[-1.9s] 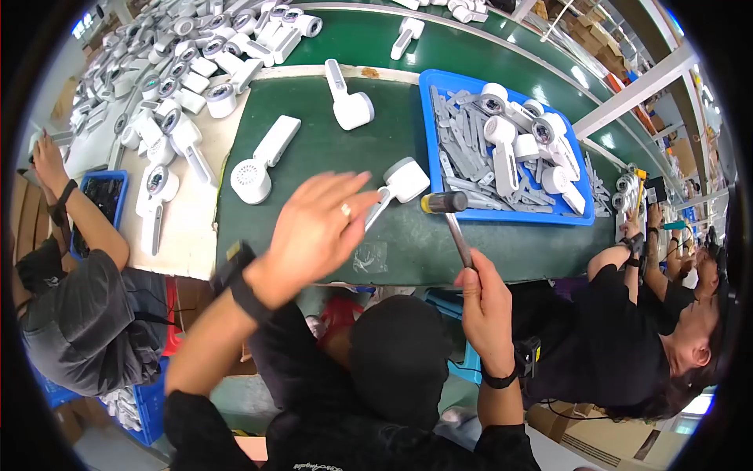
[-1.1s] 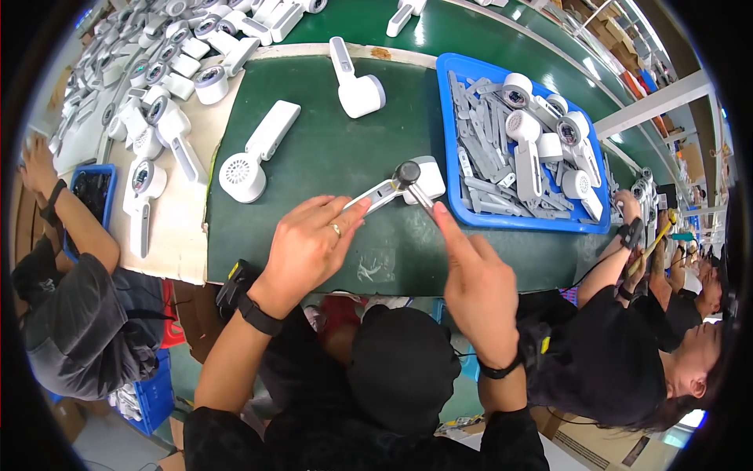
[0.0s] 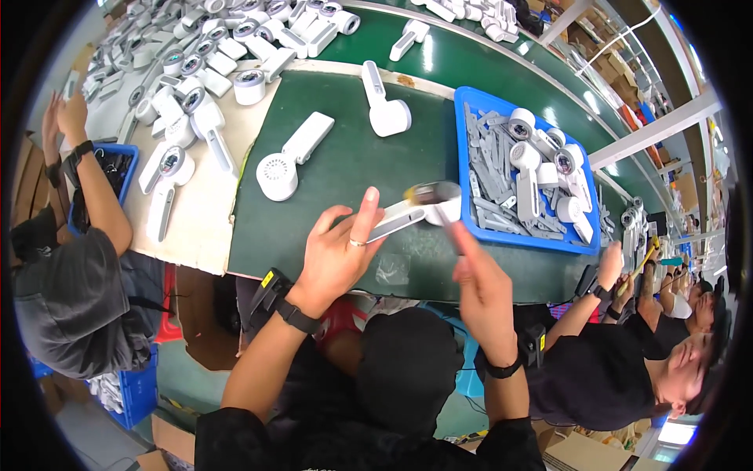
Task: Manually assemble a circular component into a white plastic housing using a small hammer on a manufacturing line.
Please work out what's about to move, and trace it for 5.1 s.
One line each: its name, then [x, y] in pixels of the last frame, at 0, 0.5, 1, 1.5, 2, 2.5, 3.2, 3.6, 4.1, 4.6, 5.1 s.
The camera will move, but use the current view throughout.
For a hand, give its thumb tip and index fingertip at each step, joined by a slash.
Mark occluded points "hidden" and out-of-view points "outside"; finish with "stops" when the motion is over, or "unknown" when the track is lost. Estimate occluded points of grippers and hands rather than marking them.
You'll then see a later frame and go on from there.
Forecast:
small hammer with yellow and black head: [440, 210] [499, 218] [476, 229] [480, 231] [469, 231] [486, 232] [497, 222] [541, 238] [539, 230] [545, 228] [513, 214]
white handheld fan housing: [414, 212] [414, 138] [403, 34] [355, 24] [346, 35] stops
white handheld fan housing: [526, 177] [526, 177] [526, 177] [526, 177] [526, 177] [549, 176] [400, 246] [416, 250] [416, 250] [416, 250] [396, 248]
left hand: [379, 233]/[370, 184] [362, 164]/[348, 82] [352, 36]/[387, 11] [340, 36]/[331, 27] [418, 54]/[418, 39] [534, 181]/[531, 178] [396, 264]/[420, 239] [480, 177]/[488, 164] [502, 159]/[498, 157] [438, 220]/[430, 195] [392, 266]/[398, 231]
right hand: [453, 266]/[449, 227] [488, 254]/[484, 255] [470, 266]/[471, 266] [470, 266]/[471, 268] [466, 269]/[470, 264] [476, 268]/[477, 265] [480, 260]/[479, 260] [513, 254]/[508, 257] [511, 250]/[506, 253] [513, 256]/[502, 245] [473, 247]/[471, 250]

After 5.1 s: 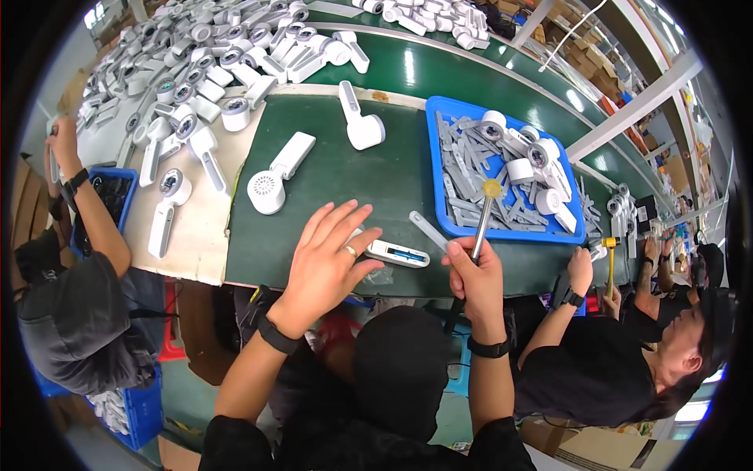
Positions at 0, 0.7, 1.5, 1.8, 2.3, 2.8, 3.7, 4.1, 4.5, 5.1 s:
small hammer with yellow and black head: [487, 208] [430, 214] [426, 220] [426, 219] [444, 221] [472, 268] [430, 260] [416, 251] [468, 262] [421, 225]
white handheld fan housing: [376, 248] [372, 248] [377, 250] [383, 250] [388, 250] [391, 251] [381, 250] [383, 247] [391, 218] [386, 215]
gray plastic cover strip: [429, 232] [392, 252] [395, 254] [398, 254] [410, 257] [409, 256] [397, 253] hidden hidden hidden
left hand: [375, 267]/[377, 233] [374, 258]/[373, 237] [372, 259]/[371, 243] [380, 263]/[388, 241] [390, 265]/[395, 255] [389, 263]/[396, 253] [385, 260]/[405, 189] [389, 258]/[404, 187] [377, 243]/[380, 246] [354, 245]/[359, 217]
right hand: [451, 243]/[450, 247] [418, 256]/[424, 259] [417, 253]/[405, 254] [416, 252]/[406, 255] [444, 258]/[433, 246] [473, 305]/[484, 271] [462, 303]/[451, 266] [451, 294]/[436, 261] [472, 304]/[478, 272] [446, 272]/[439, 233]

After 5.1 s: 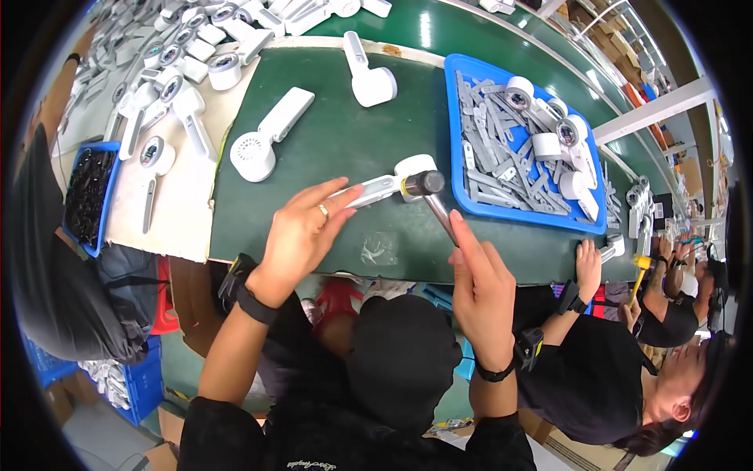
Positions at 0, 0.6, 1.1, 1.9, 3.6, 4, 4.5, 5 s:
small hammer with yellow and black head: [433, 201] [399, 198] [430, 189] [555, 225] [455, 173] [450, 174] stops
white handheld fan housing: [392, 186] [390, 188] [406, 188] [402, 212] [378, 205] [387, 206] [394, 211] [393, 207]
gray plastic cover strip: hidden hidden hidden hidden [400, 209] [408, 214] stops
left hand: [353, 219]/[360, 187] [350, 213]/[344, 194] [401, 220]/[380, 206] [471, 181]/[471, 167] [384, 216]/[383, 193] [386, 219]/[391, 194] [388, 224]/[388, 203] [381, 222]/[389, 195]
right hand: [459, 258]/[454, 213] [447, 252]/[420, 209] [410, 234]/[413, 236] [521, 233]/[512, 226] [436, 216]/[432, 211] [436, 222]/[432, 217] [435, 220]/[421, 221] [431, 214]/[416, 215]

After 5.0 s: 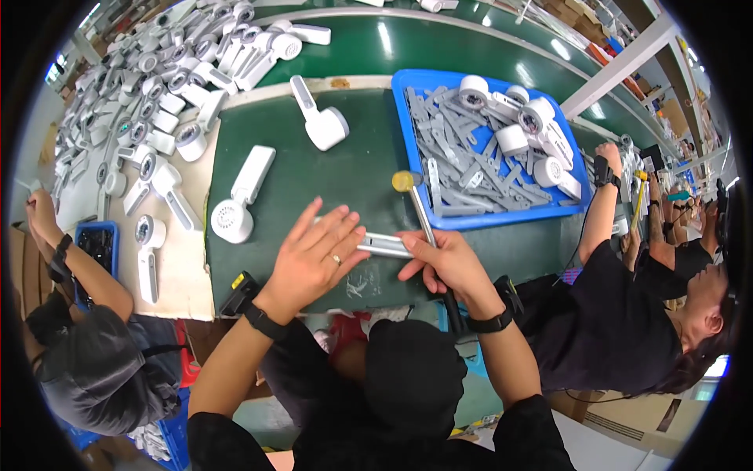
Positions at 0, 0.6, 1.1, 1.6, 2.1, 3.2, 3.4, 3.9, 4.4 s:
small hammer with yellow and black head: [416, 200] [424, 203] [453, 258] [445, 253] [447, 211] [380, 223] [401, 212] [368, 231] [368, 231]
white handheld fan housing: [367, 241] [378, 246] [379, 244] [382, 244] [363, 222] [358, 217] [356, 219] [349, 220] [347, 220]
gray plastic cover strip: [386, 245] [401, 249] [400, 248] [400, 248] [346, 273] [344, 235] [343, 235] [332, 248] [330, 245]
left hand: [360, 256]/[360, 231] [378, 257]/[386, 239] [377, 256]/[386, 241] [376, 255]/[386, 240] [351, 262]/[361, 257] [332, 259]/[337, 237] [331, 258]/[336, 237] [336, 254]/[290, 207] [337, 253]/[287, 204]
right hand: [405, 239]/[393, 241] [429, 242]/[415, 237] [466, 291]/[466, 258] [459, 291]/[455, 256] [456, 243]/[449, 221] [417, 255]/[406, 219] [422, 254]/[408, 222] [400, 263]/[381, 226] [399, 260]/[381, 232]

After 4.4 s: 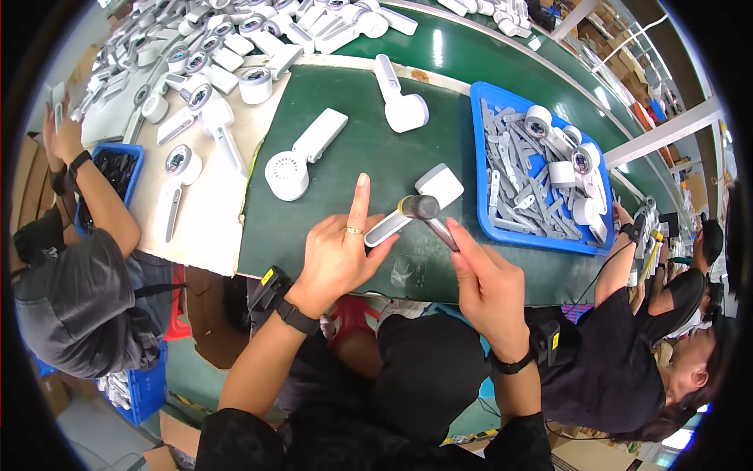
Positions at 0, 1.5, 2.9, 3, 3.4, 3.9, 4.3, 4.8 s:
small hammer with yellow and black head: [432, 221] [438, 270] [480, 245] [480, 243] [511, 239] [488, 249] [455, 250] [552, 188]
white handheld fan housing: [416, 205] [318, 11] hidden hidden hidden hidden [307, 6] [307, 6]
white handheld fan with round grille: [301, 157] [301, 157] [301, 157] [301, 157] [314, 147] [289, 114] [281, 111] [281, 111]
left hand: [387, 237]/[361, 172] [301, 22]/[283, 31] [440, 135]/[423, 95] [435, 130]/[413, 89] [395, 134]/[357, 97] [365, 122]/[331, 101] [377, 130]/[347, 82] [417, 175]/[422, 136]
right hand: [454, 257]/[446, 226] [474, 273]/[476, 249] [493, 258]/[501, 249] [492, 264]/[500, 249] [525, 251]/[527, 241] [494, 260]/[497, 243] [481, 260]/[481, 247] [531, 224]/[534, 206]

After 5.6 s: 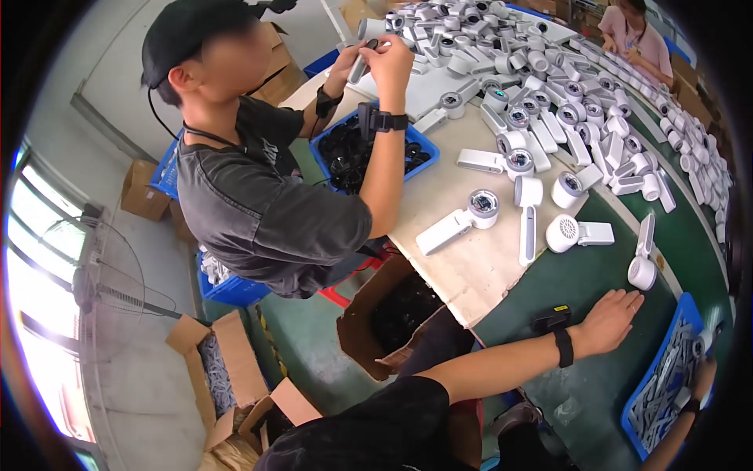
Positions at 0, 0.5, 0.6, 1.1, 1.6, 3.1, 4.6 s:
small hammer with yellow and black head: [688, 358] [691, 325] [683, 322] [688, 318] hidden hidden hidden
white handheld fan housing: hidden [669, 332] [656, 332] [633, 333] [622, 345] [636, 367] [634, 357]
left hand: [634, 333]/[649, 299] [650, 344]/[660, 276] [653, 348]/[666, 280] [627, 344]/[637, 301] [610, 344]/[627, 315] [623, 370]/[630, 352] [614, 352]/[654, 318]

